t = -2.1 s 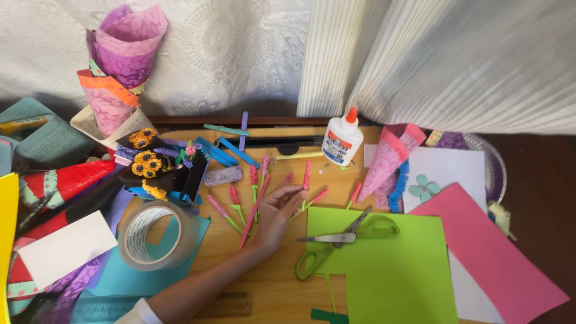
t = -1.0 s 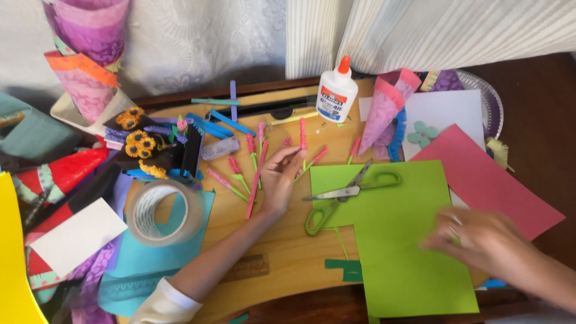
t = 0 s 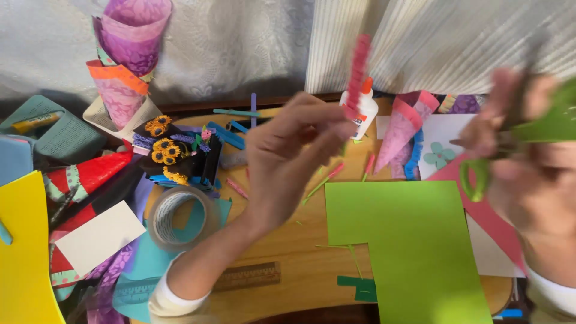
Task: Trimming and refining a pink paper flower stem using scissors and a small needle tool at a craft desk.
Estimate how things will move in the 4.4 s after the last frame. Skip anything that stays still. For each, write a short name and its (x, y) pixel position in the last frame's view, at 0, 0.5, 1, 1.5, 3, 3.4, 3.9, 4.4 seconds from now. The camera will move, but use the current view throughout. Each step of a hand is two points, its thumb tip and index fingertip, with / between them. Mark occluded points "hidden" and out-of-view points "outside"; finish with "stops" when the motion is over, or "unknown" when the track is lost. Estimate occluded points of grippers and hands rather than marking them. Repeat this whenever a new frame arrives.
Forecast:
pink paper flower with green stem: (354, 97) (384, 134) (396, 141) (390, 137) (381, 136) (379, 123) (397, 84) (404, 91)
green-handled scissors: (511, 140) (460, 111) (442, 114) (432, 110) (430, 119) (457, 110) (452, 118) (455, 120)
left hand: (348, 133)/(346, 120) (372, 160)/(375, 150) (380, 165)/(385, 153) (370, 150)/(380, 149) (376, 159)/(372, 150) (373, 140)/(370, 133) (390, 107)/(396, 94) (402, 113)/(403, 103)
right hand: (491, 162)/(507, 99) (460, 106)/(430, 66) (418, 125)/(395, 119) (405, 118)/(387, 114) (393, 123)/(376, 121) (416, 116)/(402, 68) (402, 121)/(383, 119) (399, 126)/(396, 116)

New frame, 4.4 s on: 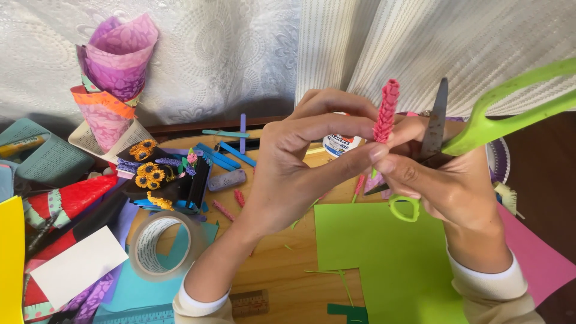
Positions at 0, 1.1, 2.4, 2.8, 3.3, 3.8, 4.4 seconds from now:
pink paper flower with green stem: (383, 127) (390, 119) (396, 134) (395, 129) (408, 108) (407, 98) (401, 101)
green-handled scissors: (438, 154) (441, 151) (443, 151) (443, 149) (444, 144) (438, 143) (437, 146)
left hand: (381, 151)/(381, 141) (380, 151)/(387, 135) (385, 158)/(391, 146) (383, 151)/(393, 142) (378, 143)/(395, 116) (361, 119)/(372, 115) (366, 125)/(384, 107)
right hand: (381, 160)/(378, 150) (389, 153)/(381, 147) (386, 162)/(386, 152) (382, 155)/(390, 145) (393, 146)/(396, 146) (393, 138)/(385, 136) (389, 142)/(386, 135)

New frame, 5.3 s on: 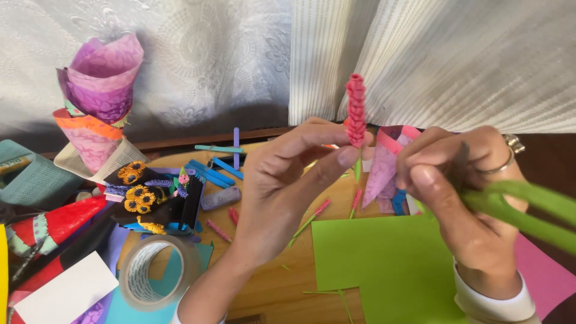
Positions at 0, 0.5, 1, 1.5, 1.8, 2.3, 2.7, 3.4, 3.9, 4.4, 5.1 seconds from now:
pink paper flower with green stem: (356, 127) (373, 132) (388, 144) (386, 140) (386, 139) (390, 140) (392, 141) (391, 138) (391, 139) (390, 144) (385, 140)
green-handled scissors: (468, 191) (471, 192) (454, 176) (446, 174) (441, 177) (449, 177) (449, 177) (443, 182) (455, 179) (441, 179) (436, 177)
left hand: (350, 154)/(355, 142) (356, 167)/(364, 154) (367, 182)/(373, 166) (367, 179)/(372, 163) (370, 180)/(373, 162) (370, 180)/(375, 160) (371, 181)/(374, 163) (370, 179)/(372, 160) (370, 179)/(372, 159) (376, 174)/(363, 160) (375, 169)/(359, 156)
right hand: (423, 167)/(429, 163) (448, 185)/(455, 179) (432, 171)/(454, 176) (429, 174)/(461, 166) (423, 175)/(452, 173) (431, 172)/(442, 178) (428, 170)/(438, 181) (422, 172)/(434, 177) (436, 169)/(439, 171) (423, 169)/(439, 173) (419, 168)/(439, 174)

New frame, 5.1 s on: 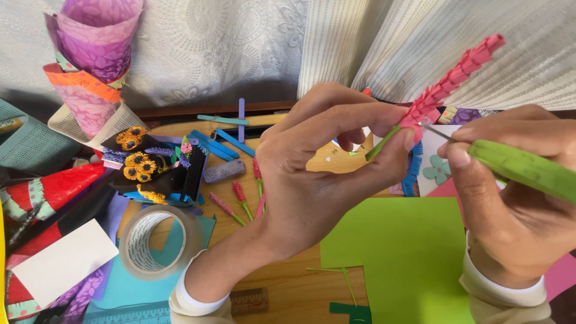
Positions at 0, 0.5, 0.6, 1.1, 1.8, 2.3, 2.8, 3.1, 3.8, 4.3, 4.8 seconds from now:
pink paper flower with green stem: (433, 98) (433, 97) (432, 97) (434, 96) (437, 98) (442, 103) (439, 100) (440, 102) (436, 104) (437, 105) (441, 109)
green-handled scissors: (475, 150) (485, 155) (479, 156) (467, 152) (475, 153) (476, 152) (490, 160) (467, 157) (473, 154) (476, 156) (471, 158)
left hand: (414, 135)/(400, 117) (410, 131)/(395, 117) (413, 131)/(397, 117) (415, 136)/(401, 117) (413, 131)/(399, 112) (415, 130)/(403, 119) (412, 128)/(404, 115) (415, 132)/(402, 117) (412, 129)/(400, 119) (410, 131)/(397, 125) (410, 131)/(402, 132)
right hand: (456, 140)/(479, 146) (463, 142)/(470, 140) (459, 142)/(466, 139) (445, 143)/(475, 142) (461, 139)/(484, 141) (460, 136)/(486, 143) (471, 139)/(486, 145) (451, 142)/(471, 140) (457, 137)/(479, 142) (462, 140)/(482, 142) (457, 141)/(477, 145)

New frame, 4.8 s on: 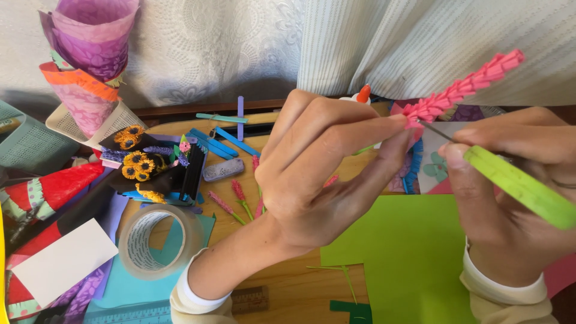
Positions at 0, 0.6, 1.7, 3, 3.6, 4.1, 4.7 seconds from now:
pink paper flower with green stem: (438, 103) (440, 107) (433, 83) (435, 101) (427, 105) (422, 106) (427, 96)
green-handled scissors: (471, 154) (461, 164) (535, 151) (477, 154) (476, 155) (472, 156) (471, 153)
left hand: (408, 126)/(399, 127) (405, 131)/(397, 130) (407, 125)/(411, 116) (419, 138)/(426, 123) (423, 143)/(427, 125) (422, 140)/(422, 126) (420, 138)/(421, 116)
right hand: (456, 137)/(476, 140) (445, 149)/(465, 144) (509, 133)/(481, 140) (432, 150)/(418, 135) (417, 147)/(420, 143) (415, 147)/(419, 140) (418, 138)/(417, 137)

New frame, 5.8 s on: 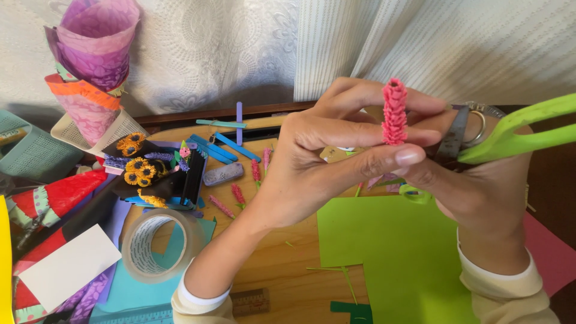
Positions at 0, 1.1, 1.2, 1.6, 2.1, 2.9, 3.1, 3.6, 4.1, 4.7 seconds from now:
pink paper flower with green stem: (394, 126) (376, 121) (381, 116) (382, 119) (393, 118) (400, 127) (397, 130) (405, 143) (405, 140) (394, 116)
green-handled scissors: (453, 157) (448, 160) (445, 158) (445, 153) (446, 148) (460, 150) (462, 157) (455, 160) (467, 161) (429, 154)
left hand: (411, 158)/(433, 137) (403, 153)/(428, 149) (406, 150)/(429, 147) (406, 146)/(431, 136) (408, 147)/(434, 121) (416, 152)/(437, 130) (413, 151)/(429, 136) (414, 178)/(442, 161) (416, 164)/(437, 143) (401, 153)/(423, 136)
right hand: (406, 157)/(404, 153) (402, 160)/(374, 166) (400, 159)/(376, 164) (393, 155)/(377, 153) (404, 149)/(394, 158) (407, 152)/(388, 130) (404, 148)/(406, 132) (408, 177)/(442, 185) (410, 159)/(409, 154) (383, 163)/(369, 137)

